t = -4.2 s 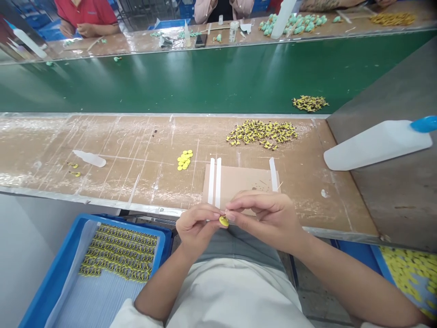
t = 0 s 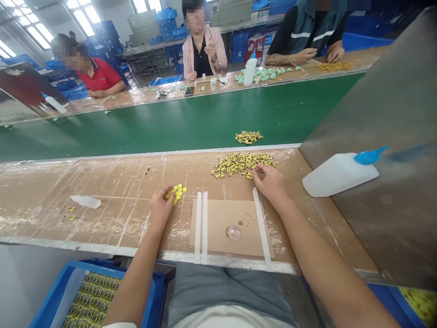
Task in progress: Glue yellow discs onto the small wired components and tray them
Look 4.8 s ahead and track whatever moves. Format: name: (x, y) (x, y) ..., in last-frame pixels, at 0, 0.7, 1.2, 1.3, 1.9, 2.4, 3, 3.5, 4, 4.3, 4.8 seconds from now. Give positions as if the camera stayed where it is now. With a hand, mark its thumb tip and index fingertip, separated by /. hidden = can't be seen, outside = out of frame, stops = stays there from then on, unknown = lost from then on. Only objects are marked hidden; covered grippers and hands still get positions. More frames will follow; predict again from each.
bunch of yellow-and-black components: (249, 138) (249, 138) (237, 138) (235, 139) (231, 146) (232, 143) (227, 149) (227, 148) hidden hidden hidden
small yellow-and-black component: hidden hidden hidden hidden hidden (192, 133) (192, 133) (192, 133) (192, 133) (194, 139) (199, 145)
left hand: (174, 192)/(172, 186) (187, 163)/(183, 160) (205, 175)/(205, 170) (205, 174)/(204, 169) (206, 173)/(206, 170) (205, 171)/(204, 170) (205, 172)/(205, 170) (204, 171)/(205, 169) (204, 172)/(205, 170) (195, 154)/(199, 149) (195, 151)/(202, 150)
right hand: (254, 173)/(254, 167) (248, 149)/(250, 146) (233, 128)/(234, 129) (228, 132)/(229, 131) (222, 146)/(221, 146) (224, 145)/(224, 147) (223, 147)/(221, 146) (221, 136)/(219, 139) (225, 133)/(220, 143) (220, 142)/(219, 147) (232, 136)/(229, 144)

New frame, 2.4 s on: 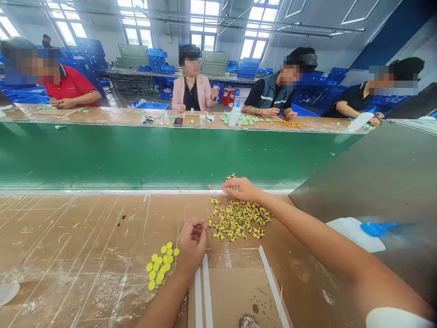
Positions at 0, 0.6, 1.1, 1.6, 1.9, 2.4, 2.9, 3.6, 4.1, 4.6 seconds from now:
small yellow-and-black component: (210, 187) (210, 187) (210, 187) (210, 187) (196, 186) (196, 188) (215, 199) hidden hidden hidden
left hand: (205, 227)/(204, 223) (205, 227)/(204, 223) (205, 226)/(204, 223) (205, 227)/(204, 224) (189, 198)/(194, 191) (187, 190)/(194, 188) (205, 196)/(213, 198) (218, 197)/(216, 196) (222, 213)/(214, 203) (236, 255)/(231, 241)
right hand: (225, 190)/(222, 190) (221, 191)/(218, 188) (221, 180)/(216, 181) (227, 179)/(217, 186) (220, 186)/(216, 189) (233, 181)/(226, 186) unknown

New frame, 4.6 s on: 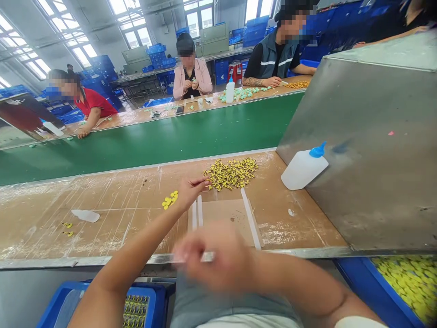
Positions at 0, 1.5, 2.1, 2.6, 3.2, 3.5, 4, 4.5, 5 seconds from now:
yellow disc: hidden (216, 185) (211, 184) (207, 183) (203, 194) stops
left hand: (210, 181)/(210, 178) (217, 187)/(217, 185) (217, 198)/(218, 197) (206, 184)/(208, 178) (201, 196)/(203, 191) stops

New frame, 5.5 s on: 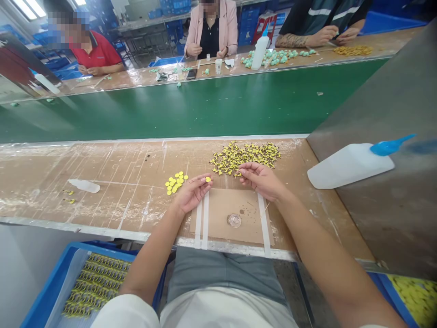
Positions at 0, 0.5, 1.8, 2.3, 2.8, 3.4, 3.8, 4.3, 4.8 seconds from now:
yellow disc: (208, 179) (208, 209) (206, 208) (206, 208) (206, 208) (206, 209) (210, 221) (220, 235) (216, 236)
small yellow-and-black component: (238, 173) (245, 201) (236, 219) (234, 219) (239, 216) (239, 215) (236, 220) (224, 232) (222, 235)
left hand: (205, 181)/(209, 176) (206, 210)/(206, 202) (206, 210)/(206, 201) (205, 210)/(206, 201) (205, 211)/(206, 201) (206, 212)/(206, 202) (209, 224)/(210, 213) (217, 236)/(223, 225) (215, 237)/(219, 226)
right hand: (240, 172)/(239, 169) (247, 203)/(248, 195) (240, 220)/(236, 218) (239, 221)/(234, 219) (244, 220)/(240, 216) (245, 216)/(243, 211) (239, 222)/(241, 213) (230, 233)/(228, 226) (229, 237)/(226, 230)

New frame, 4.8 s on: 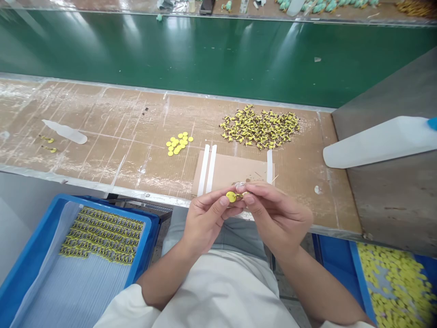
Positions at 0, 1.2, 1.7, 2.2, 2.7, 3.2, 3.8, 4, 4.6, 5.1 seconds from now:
yellow disc: (231, 196) (232, 197) (232, 198) (233, 200) (235, 219) (230, 227) (222, 235) (219, 235) (209, 234) (193, 215)
small yellow-and-black component: (240, 195) (237, 197) (237, 198) (237, 199) (239, 216) (235, 224) (226, 232) (224, 231) (213, 229) (197, 213)
left hand: (229, 197)/(234, 187) (232, 200)/(232, 188) (232, 200)/(233, 191) (234, 204)/(234, 193) (240, 222)/(234, 210) (231, 230)/(226, 219) (224, 242)/(219, 225) (223, 238)/(216, 224) (213, 232)/(207, 223) (201, 228)/(190, 211)
right hand: (246, 198)/(250, 189) (242, 203)/(244, 194) (242, 203)/(245, 195) (241, 203)/(245, 197) (245, 214)/(246, 209) (240, 224)/(242, 219) (233, 231)/(234, 228) (230, 230)/(231, 225) (219, 230)/(217, 225) (200, 214)/(203, 203)

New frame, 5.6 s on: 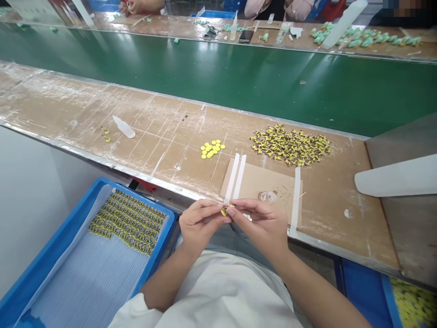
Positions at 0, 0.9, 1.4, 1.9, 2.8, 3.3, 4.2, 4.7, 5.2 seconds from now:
yellow disc: (223, 212) (154, 219) (106, 246) hidden hidden hidden hidden hidden hidden
small yellow-and-black component: (227, 210) (159, 214) (107, 242) hidden hidden hidden hidden hidden hidden
yellow disc: hidden hidden hidden hidden (203, 146) (211, 144) (289, 158) (283, 162) (263, 169)
small yellow-and-black component: hidden hidden hidden hidden (273, 154) (285, 153) (298, 161) (300, 165) (301, 170)
left hand: (229, 221)/(224, 206) (156, 225)/(153, 219) (102, 246)/(100, 246) (104, 241)/(101, 241) (211, 145)/(210, 142) (216, 141)/(211, 139) (291, 160)/(288, 157) (284, 163)/(279, 156) (267, 173)/(263, 164)
right hand: (229, 211)/(231, 204) (200, 219)/(201, 197) unknown

